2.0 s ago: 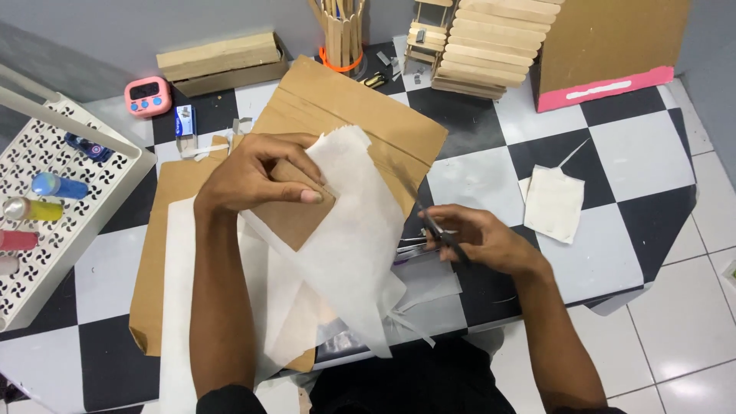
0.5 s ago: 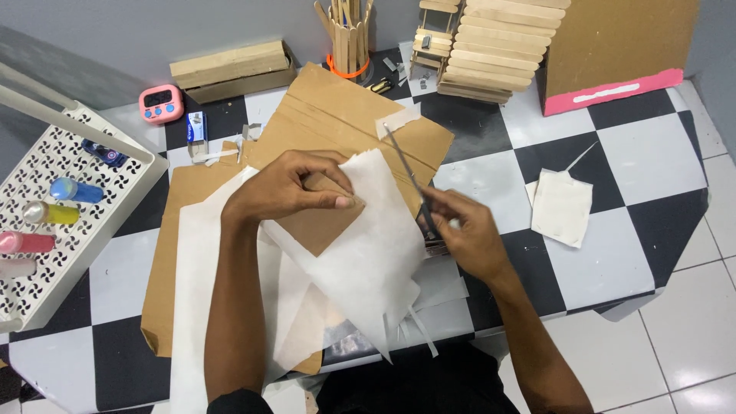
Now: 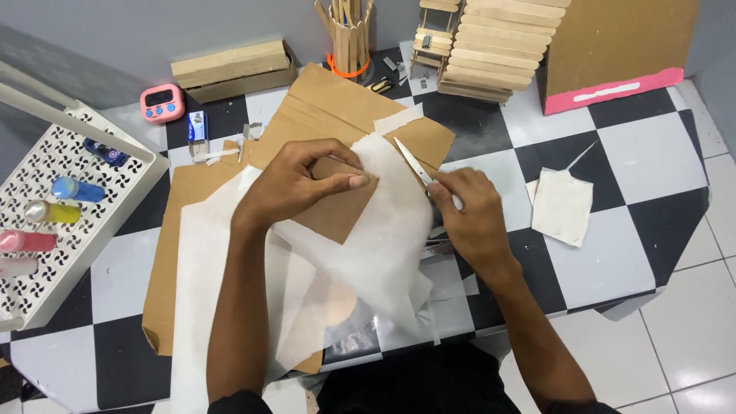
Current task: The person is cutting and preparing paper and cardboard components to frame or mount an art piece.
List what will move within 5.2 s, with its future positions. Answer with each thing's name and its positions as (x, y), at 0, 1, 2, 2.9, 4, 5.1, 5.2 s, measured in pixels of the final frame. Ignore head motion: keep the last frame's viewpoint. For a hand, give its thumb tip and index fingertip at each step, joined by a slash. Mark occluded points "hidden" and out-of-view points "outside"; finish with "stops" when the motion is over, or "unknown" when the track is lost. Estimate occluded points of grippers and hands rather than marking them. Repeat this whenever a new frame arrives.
black-handled scissors: (428, 182) (397, 145) stops
small brown cardboard rectangle: (337, 204) (379, 196) (405, 192) (409, 193) (407, 184) (402, 167) (403, 166)
left hand: (362, 184)/(364, 171) (379, 196)/(390, 130) (395, 178)/(386, 172) (409, 178)/(394, 188) (401, 167)/(388, 178) (388, 164)/(391, 162) (387, 162)/(389, 161)
right hand: (428, 184)/(429, 174) (399, 195)/(422, 122) (425, 170)/(419, 148) (427, 191)/(418, 160) (426, 184)/(420, 161) (440, 181)/(442, 158) (442, 178)/(442, 158)

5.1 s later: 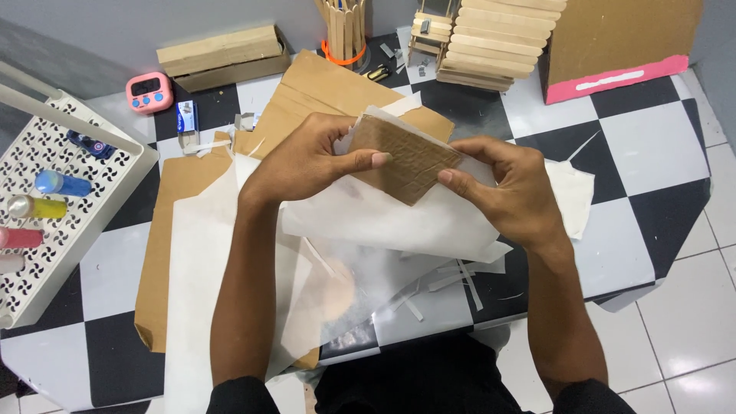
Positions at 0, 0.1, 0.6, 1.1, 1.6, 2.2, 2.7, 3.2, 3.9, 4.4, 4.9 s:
black-handled scissors: (395, 135) (395, 135) (395, 135) (395, 135) (454, 189) (431, 177) stops
small brown cardboard rectangle: (400, 159) (401, 157) (393, 152) (200, 113) (284, 134) (357, 164) (403, 177) (440, 171) (448, 151) (442, 142) (426, 182)
large translucent white sheet: (322, 241) (323, 242) (324, 238) (308, 204) (310, 231) (322, 248) (320, 244) (324, 236) (322, 220) (301, 218) (230, 185)
left hand: (386, 155)/(388, 153) (384, 154)/(386, 153) (373, 156)/(376, 151) (200, 119)/(117, 158) (267, 141)/(261, 138) (342, 168)/(340, 163) (373, 152)/(334, 175) (341, 124)/(318, 157) (307, 92)/(278, 55) (472, 257)/(462, 214) (338, 262)/(324, 234)
right hand: (440, 173)/(442, 149) (442, 170)/(442, 149) (469, 141)/(463, 130) (456, 218)/(452, 207) (437, 215)/(448, 199) (453, 183)/(457, 142) (418, 192)/(411, 159) (452, 186)/(467, 130) (457, 165)/(488, 124) (465, 170)/(493, 148) (435, 211)/(444, 183)

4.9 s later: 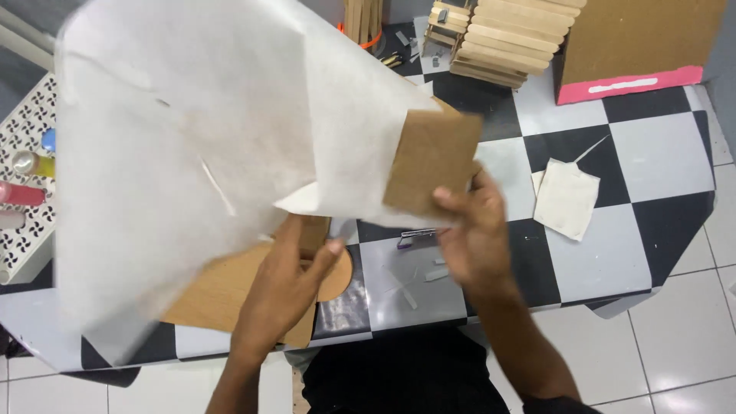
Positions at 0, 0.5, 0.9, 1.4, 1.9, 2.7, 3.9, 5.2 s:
small brown cardboard rectangle: (431, 163) (389, 212) (371, 213) (372, 208) (369, 205) (368, 212) (359, 217) (338, 230)
large translucent white sheet: (236, 149) (262, 158) (258, 153) (258, 153) (257, 149) stops
left hand: (337, 237)/(325, 211) (334, 251)/(355, 221) (350, 222)/(344, 209) (341, 207)/(342, 197) (348, 206)/(349, 200) (350, 213)/(354, 205) (344, 216)/(355, 199) (322, 227)/(329, 216)
right hand: (438, 193)/(449, 167) (383, 230)/(390, 204) (377, 221)/(381, 200) (378, 209)/(384, 195) (376, 204)/(379, 199) (379, 215)/(384, 205) (369, 223)/(377, 217) (374, 211)/(408, 191)

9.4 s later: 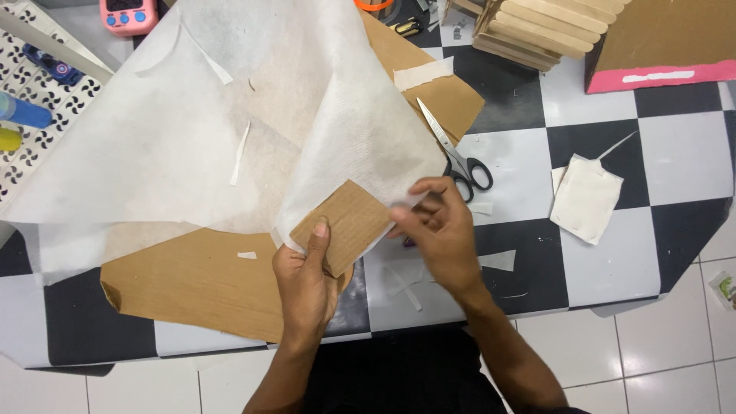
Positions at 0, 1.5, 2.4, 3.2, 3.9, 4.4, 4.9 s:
black-handled scissors: (454, 156) (402, 270) (402, 262) (406, 261) (403, 257) (401, 252) (405, 243)
small brown cardboard rectangle: (342, 227) (299, 228) (311, 233) (316, 236) (316, 237) (325, 239) (335, 235)
large translucent white sheet: (247, 129) (227, 129) (232, 129) (233, 132) (234, 131) (232, 130) (228, 129)
left hand: (322, 220)/(327, 210) (274, 224)/(281, 196) (290, 228)/(298, 214) (295, 229)/(304, 216) (297, 231)/(305, 216) (304, 233)/(314, 220) (313, 229)/(323, 216)
right hand: (398, 213)/(416, 194) (406, 313)/(391, 282) (405, 308)/(393, 264) (408, 302)/(396, 259) (409, 302)/(401, 258) (405, 297)/(398, 260) (408, 282)/(402, 254)

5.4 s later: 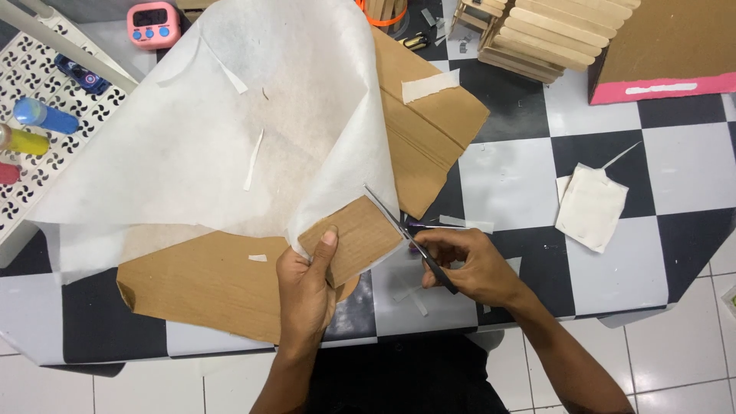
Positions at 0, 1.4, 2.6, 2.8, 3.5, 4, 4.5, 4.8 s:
black-handled scissors: (413, 241) (446, 218) (425, 207) (419, 211) (403, 219) (399, 222) (391, 206) (405, 184)
small brown cardboard rectangle: (350, 240) (359, 258) (365, 261) (369, 263) (382, 269) (382, 270) (381, 268) (360, 254)
large translucent white sheet: (244, 132) (244, 133) (252, 134) (251, 135) (251, 136) (252, 135) (258, 138) (258, 138)
left hand: (330, 232)/(341, 218) (341, 249)/(354, 239) (350, 251)/(364, 246) (355, 251)/(368, 258) (370, 256)/(386, 246) (371, 257)/(385, 242) (369, 256)/(384, 253) (338, 245)/(347, 241)
right hand: (418, 279)/(411, 245) (482, 251)/(444, 222) (458, 226)/(431, 224) (450, 230)/(427, 222) (436, 229)/(408, 229) (429, 248)/(412, 233) (422, 219)/(394, 223) (424, 194)/(399, 177)

